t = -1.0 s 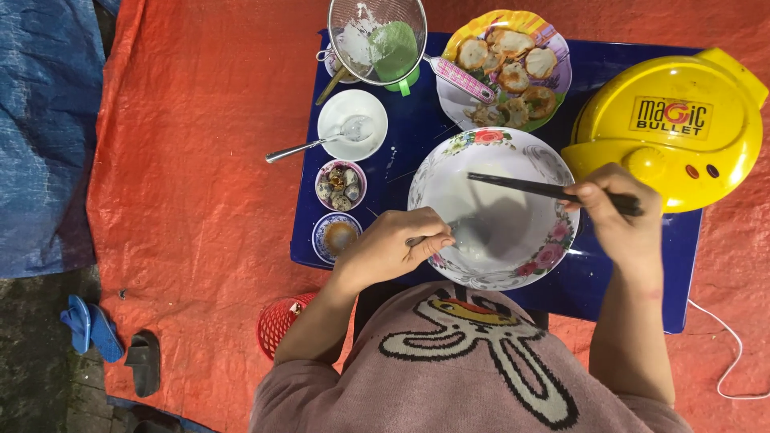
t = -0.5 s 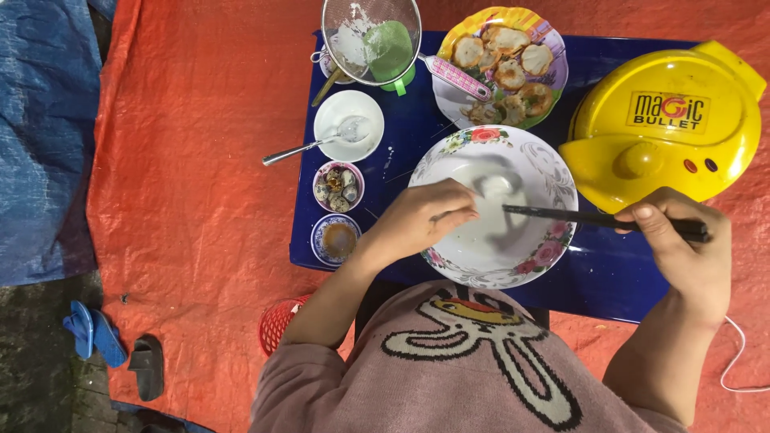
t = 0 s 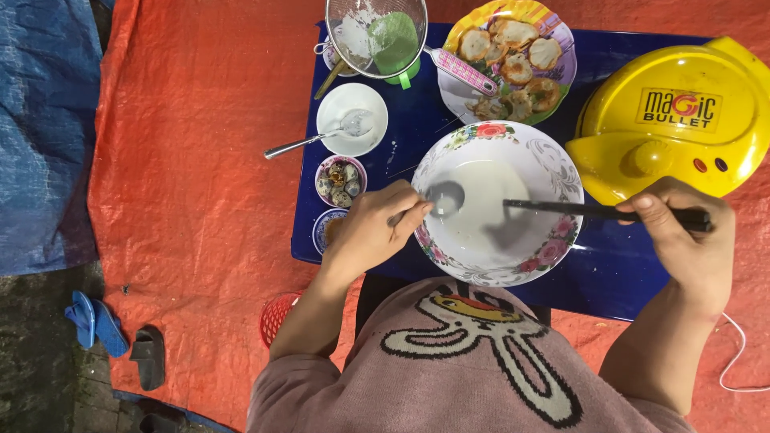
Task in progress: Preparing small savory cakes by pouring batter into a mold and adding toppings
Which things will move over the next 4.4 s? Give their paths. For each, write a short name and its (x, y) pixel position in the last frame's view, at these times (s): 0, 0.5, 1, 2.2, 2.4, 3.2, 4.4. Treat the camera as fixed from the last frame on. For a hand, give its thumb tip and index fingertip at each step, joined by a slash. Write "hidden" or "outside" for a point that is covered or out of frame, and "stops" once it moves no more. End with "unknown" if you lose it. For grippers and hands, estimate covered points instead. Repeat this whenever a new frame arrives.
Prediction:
pair of black chopsticks: (608, 213) (573, 186) (613, 207) (591, 208) (566, 202) (596, 239) (592, 232)
small metal ladle: (428, 203) (485, 209) (426, 197) (447, 232) (488, 222) (466, 183) (498, 201)
left hand: (426, 206)/(412, 212) (477, 230)/(481, 224) (425, 198)/(422, 201) (455, 224)/(445, 232) (484, 233)/(488, 230) (467, 203)/(467, 200) (504, 244)/(503, 233)
right hand: (632, 194)/(625, 209) (598, 176)/(590, 188) (646, 190)/(636, 206) (625, 191)/(614, 207) (595, 188)/(586, 205) (619, 229)/(614, 241) (610, 226)/(605, 239)

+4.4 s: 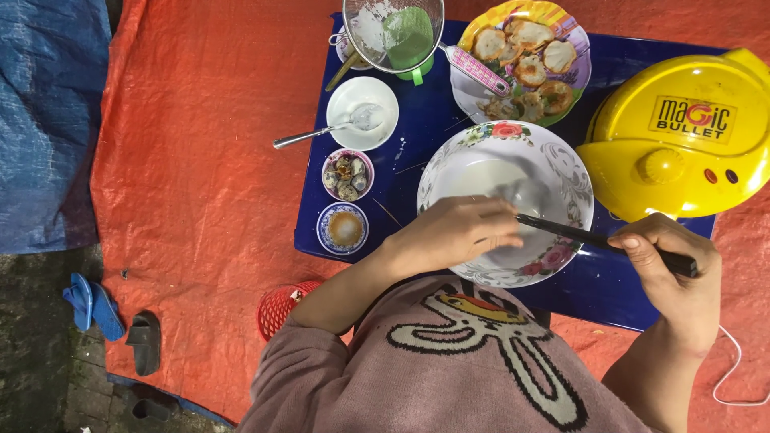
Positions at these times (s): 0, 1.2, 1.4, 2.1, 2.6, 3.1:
pair of black chopsticks: (603, 241) (604, 241) (605, 242) (598, 239) (635, 245) (631, 238)
small metal ladle: (510, 204) (520, 200) (513, 185) (474, 168) (475, 225) (498, 174)
left hand: (513, 248)/(513, 237) (514, 248)/(519, 237) (532, 237)/(515, 226) (483, 211)/(468, 206) (473, 241)/(469, 236) (487, 213)/(490, 208)
right hand: (621, 235)/(616, 248) (618, 239)/(611, 247) (617, 240)/(610, 246) (621, 239)/(613, 246) (675, 231)/(659, 245) (668, 221)/(650, 240)

